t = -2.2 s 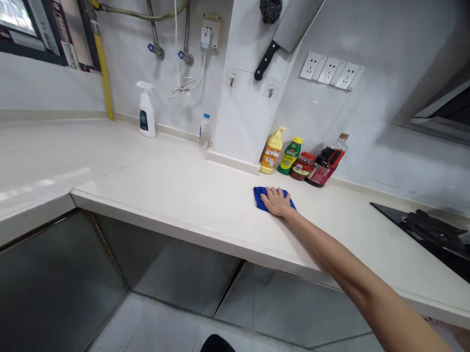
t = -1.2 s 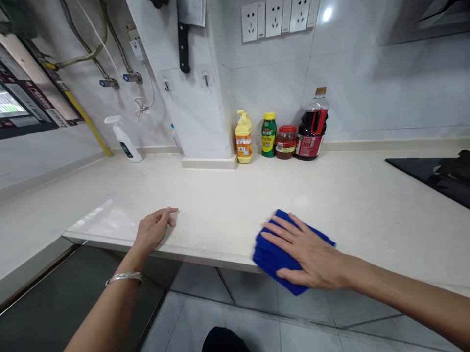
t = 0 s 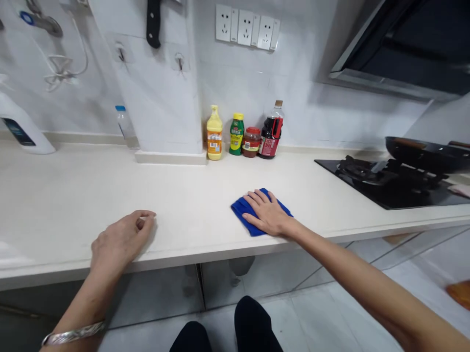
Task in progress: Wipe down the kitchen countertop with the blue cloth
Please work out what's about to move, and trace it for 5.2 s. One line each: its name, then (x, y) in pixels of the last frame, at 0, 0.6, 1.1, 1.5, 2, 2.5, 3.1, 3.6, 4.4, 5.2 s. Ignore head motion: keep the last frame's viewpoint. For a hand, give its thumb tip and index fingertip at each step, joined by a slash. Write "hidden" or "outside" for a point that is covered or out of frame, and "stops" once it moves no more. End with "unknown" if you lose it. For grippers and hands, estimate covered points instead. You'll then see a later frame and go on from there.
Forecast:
blue cloth: (260, 211) (241, 202) (240, 201) (264, 183) (268, 179) (270, 203) (188, 224) (233, 218) (286, 204) (163, 201)
left hand: (153, 218)/(150, 220) (237, 187)/(235, 181) (257, 206)/(244, 188) (280, 189)/(267, 174) (283, 185)/(271, 172) (286, 215)/(278, 193) (191, 238)/(202, 211) (241, 235)/(243, 206) (303, 217)/(293, 196) (168, 208)/(169, 200)
right hand: (242, 216)/(242, 198) (246, 213)/(236, 202) (314, 233)/(309, 218) (318, 233)/(309, 222) (317, 234)/(308, 221) (313, 237)/(308, 223) (313, 238)/(307, 226) stops

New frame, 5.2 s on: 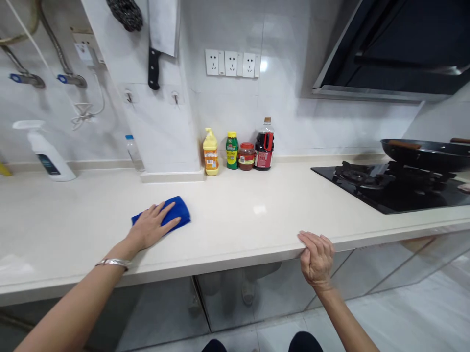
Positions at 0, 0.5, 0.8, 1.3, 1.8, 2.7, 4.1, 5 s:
blue cloth: (163, 217) (161, 226) (159, 233) (238, 231) (227, 247) (241, 246) (78, 272) (204, 255)
right hand: (306, 251)/(298, 236) (305, 223)/(300, 225) (283, 211)/(281, 211) (282, 209)/(277, 206) stops

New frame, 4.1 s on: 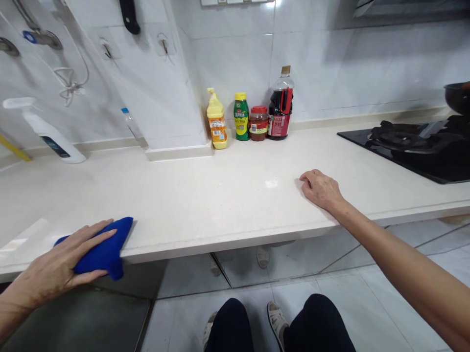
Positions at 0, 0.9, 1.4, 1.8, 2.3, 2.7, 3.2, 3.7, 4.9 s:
blue cloth: (98, 248) (218, 232) (275, 221) (278, 222) (202, 224) (213, 203) (248, 189) (250, 190) (364, 190)
left hand: (107, 263)/(115, 231) (240, 247)/(239, 211) (299, 239)/(296, 201) (298, 242)/(298, 205) (220, 224)/(223, 199) (229, 200)/(226, 181) (266, 187)/(257, 171) (225, 170)/(227, 171) unknown
right hand: (306, 184)/(301, 180) (303, 182)/(299, 178) (303, 181)/(298, 177) (306, 181)/(300, 178) (306, 183)/(300, 180) (304, 182)/(299, 179) (303, 181)/(298, 178) (289, 178)/(280, 170) (365, 190)/(358, 174)

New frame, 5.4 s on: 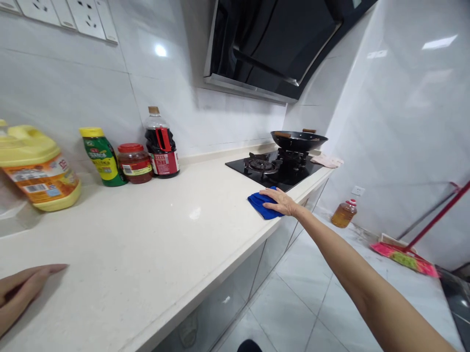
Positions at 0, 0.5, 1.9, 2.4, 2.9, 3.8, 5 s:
blue cloth: (267, 203) (256, 195) (128, 251) (141, 258) (164, 280) (151, 252) (126, 253)
right hand: (263, 204)/(258, 194) (247, 194)/(249, 186) (93, 260)/(106, 239) (107, 273)/(115, 247) (129, 304)/(135, 268) (117, 266)/(129, 240) (134, 228)/(133, 220)

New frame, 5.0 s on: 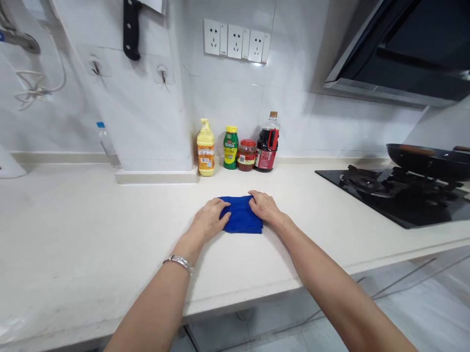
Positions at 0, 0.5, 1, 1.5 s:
blue cloth: (240, 214) (236, 224) (226, 229) (179, 242)
left hand: (228, 212)/(230, 205) (229, 204)/(234, 196) (248, 242)/(241, 219) (202, 242)/(199, 223)
right hand: (252, 198)/(248, 192) (251, 199)/(252, 205) stops

